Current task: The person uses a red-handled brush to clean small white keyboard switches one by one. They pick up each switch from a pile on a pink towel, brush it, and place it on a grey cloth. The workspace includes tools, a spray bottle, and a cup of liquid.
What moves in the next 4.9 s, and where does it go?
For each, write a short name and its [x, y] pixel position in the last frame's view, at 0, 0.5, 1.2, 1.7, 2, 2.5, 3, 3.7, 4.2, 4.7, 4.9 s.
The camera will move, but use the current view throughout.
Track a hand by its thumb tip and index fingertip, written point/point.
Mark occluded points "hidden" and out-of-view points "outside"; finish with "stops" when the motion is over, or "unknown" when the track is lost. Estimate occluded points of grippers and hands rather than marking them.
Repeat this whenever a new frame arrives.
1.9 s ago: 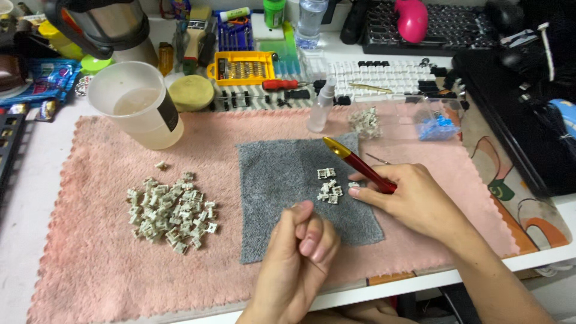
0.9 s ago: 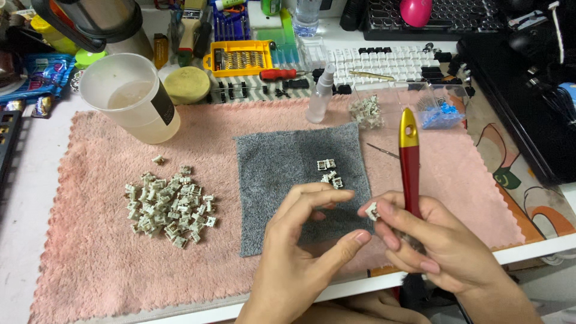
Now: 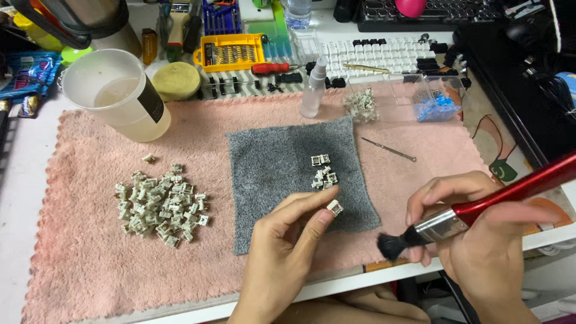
red-handled brush: [500, 200] [474, 227] [465, 237] [465, 226] [477, 247] [468, 246] [465, 246] [461, 232] [459, 232] [467, 228] [475, 227]
small white keyboard switch: [335, 208] [338, 216] [338, 216] [336, 214] [335, 220] [331, 219] [326, 204] [330, 207] [327, 208] [330, 210] [337, 213]
left hand: [329, 213]/[339, 191] [336, 221]/[342, 210] [335, 222]/[341, 210] [338, 228]/[340, 208] [338, 227]/[338, 216] [329, 224]/[333, 213] [323, 216]/[329, 197] [337, 226]/[335, 194] [332, 219]/[337, 196] [333, 219]/[336, 199] [341, 229]/[337, 205]
right hand: [511, 197]/[429, 202] [397, 226]/[387, 213] [386, 234]/[378, 221] [395, 228]/[378, 216] [409, 250]/[393, 229] [387, 237]/[379, 216] [391, 229]/[380, 217] [398, 220]/[386, 209] [391, 225]/[378, 212] [394, 221]/[382, 210] [404, 216]/[393, 203]

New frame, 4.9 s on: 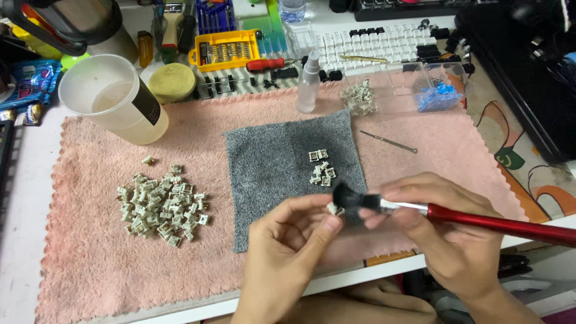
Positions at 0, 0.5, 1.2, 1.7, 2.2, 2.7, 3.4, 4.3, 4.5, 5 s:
red-handled brush: [472, 221] [491, 233] [504, 176] [532, 172] [504, 161] [504, 173] [474, 249] [470, 245] [471, 245] [479, 230]
small white keyboard switch: [333, 209] [332, 203] [365, 126] hidden hidden hidden hidden hidden hidden hidden
small white keyboard switch: [314, 156] [314, 156] [314, 156] [314, 156] [312, 157] [338, 183] [336, 232] [331, 215] [332, 215] [337, 215]
left hand: [337, 225]/[333, 201] [333, 220]/[334, 198] [364, 135]/[362, 128] [316, 134]/[322, 117] [304, 162]/[311, 155] [335, 191]/[342, 176] [345, 243]/[332, 238] [338, 220]/[329, 210] [338, 219]/[330, 211] [346, 221]/[336, 213]
right hand: [400, 210]/[389, 198] [415, 225]/[398, 212] [432, 167]/[409, 180] [459, 160]/[432, 166] [435, 156]/[415, 164] [462, 172]/[428, 161] [398, 230]/[393, 215] [388, 233]/[382, 213] [393, 232]/[383, 213] [394, 216]/[387, 202]

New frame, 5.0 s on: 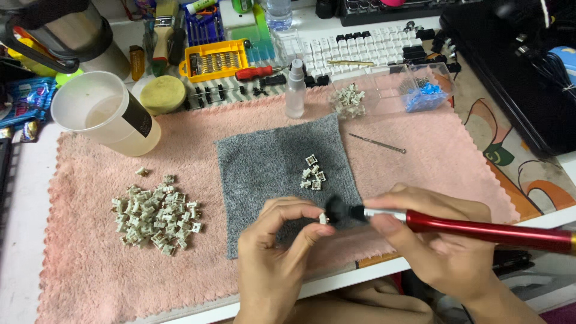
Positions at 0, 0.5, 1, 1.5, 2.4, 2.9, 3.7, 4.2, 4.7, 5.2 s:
red-handled brush: [459, 228] [449, 262] [464, 220] [470, 200] [464, 197] [467, 212] [458, 219] [457, 221] [454, 224] [460, 203]
left hand: [332, 223]/[323, 216] [322, 226]/[316, 218] [322, 224]/[326, 216] [328, 228]/[323, 220] [325, 232]/[305, 205] [320, 229]/[302, 195] [320, 231]/[288, 185] [313, 227]/[277, 173] [323, 229]/[292, 171] [316, 223]/[293, 173]
right hand: [378, 217]/[371, 204] [374, 234]/[372, 207] [394, 217]/[381, 206] [410, 201]/[390, 198] [389, 198]/[373, 190] [392, 214]/[376, 202] [377, 217]/[363, 203] [376, 221]/[365, 205] [378, 226]/[365, 210] [385, 195]/[376, 195]

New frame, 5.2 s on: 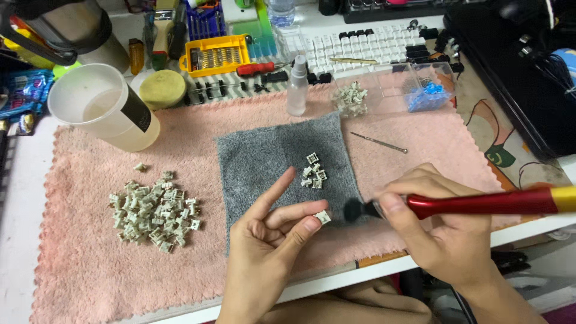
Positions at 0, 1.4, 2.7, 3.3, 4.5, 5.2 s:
red-handled brush: [464, 204] [455, 100] [487, 238] [479, 241] [471, 252] [484, 214]
small white keyboard switch: hidden [307, 181] [348, 219] stops
left hand: [317, 222]/[293, 171] [313, 191]/[304, 172] [348, 229]/[349, 213] [348, 231]/[343, 215] [340, 228]/[340, 217] [341, 220]/[346, 215]
right hand: [387, 195]/[378, 195] [436, 95]/[399, 115] [425, 229]/[425, 210] [412, 233]/[407, 214] [399, 233]/[398, 215] [407, 218]/[399, 205]

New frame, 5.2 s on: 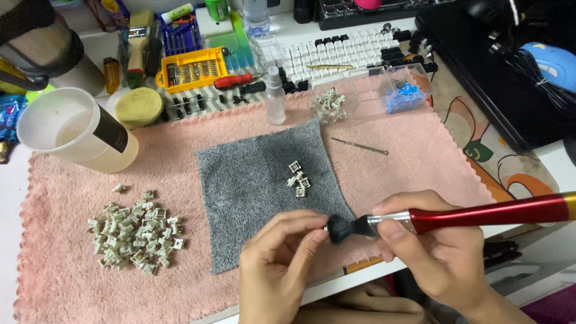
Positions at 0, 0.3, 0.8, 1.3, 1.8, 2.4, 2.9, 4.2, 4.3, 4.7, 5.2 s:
red-handled brush: [459, 217] [462, 229] [475, 223] [473, 243] [456, 260] [468, 224] [478, 208] [468, 245] [469, 231] [469, 237] [474, 239]
small white keyboard switch: [326, 229] [330, 234] [316, 219] [311, 199] [311, 192] [314, 201] hidden [331, 221] [326, 216] [320, 213] [320, 214]
left hand: [323, 231]/[327, 225] [335, 243]/[327, 230] [314, 224]/[317, 205] [309, 208]/[309, 188] [307, 206]/[312, 187] [309, 209]/[313, 192] [335, 229]/[335, 205] [329, 228]/[327, 214] [323, 225]/[324, 212] [322, 222]/[321, 208] [324, 225]/[320, 208]
right hand: [386, 225]/[378, 211] [379, 222]/[377, 205] [384, 222]/[376, 205] [382, 228]/[375, 206] [368, 236]/[362, 215] [385, 217]/[373, 203] [397, 210]/[386, 194] [385, 231]/[379, 214] [385, 224]/[378, 208] [381, 230]/[367, 209] [380, 230]/[369, 214]

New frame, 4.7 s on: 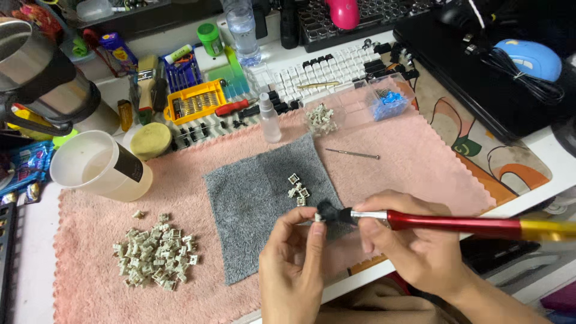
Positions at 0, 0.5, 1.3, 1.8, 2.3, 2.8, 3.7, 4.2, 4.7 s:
red-handled brush: [445, 224] [450, 225] [446, 263] [461, 236] [438, 248] [405, 272] [366, 122] [411, 186] [435, 249]
small white keyboard switch: [318, 218] [319, 218] [326, 238] [333, 244] [341, 255] [345, 257] hidden hidden hidden
left hand: [320, 226]/[319, 213] [322, 229]/[319, 214] [326, 243]/[328, 226] [326, 252]/[336, 236] [334, 257]/[347, 247] [340, 263]/[351, 245] [286, 209]/[279, 192] [289, 195]/[289, 190] [313, 235]/[308, 222]
right hand: [369, 226]/[356, 209] [369, 226]/[358, 214] [371, 250]/[362, 234] [395, 213]/[395, 199] [387, 222]/[369, 217] [357, 272]/[347, 246] [335, 100]/[335, 75] [358, 170]/[358, 147] [383, 245]/[373, 221]

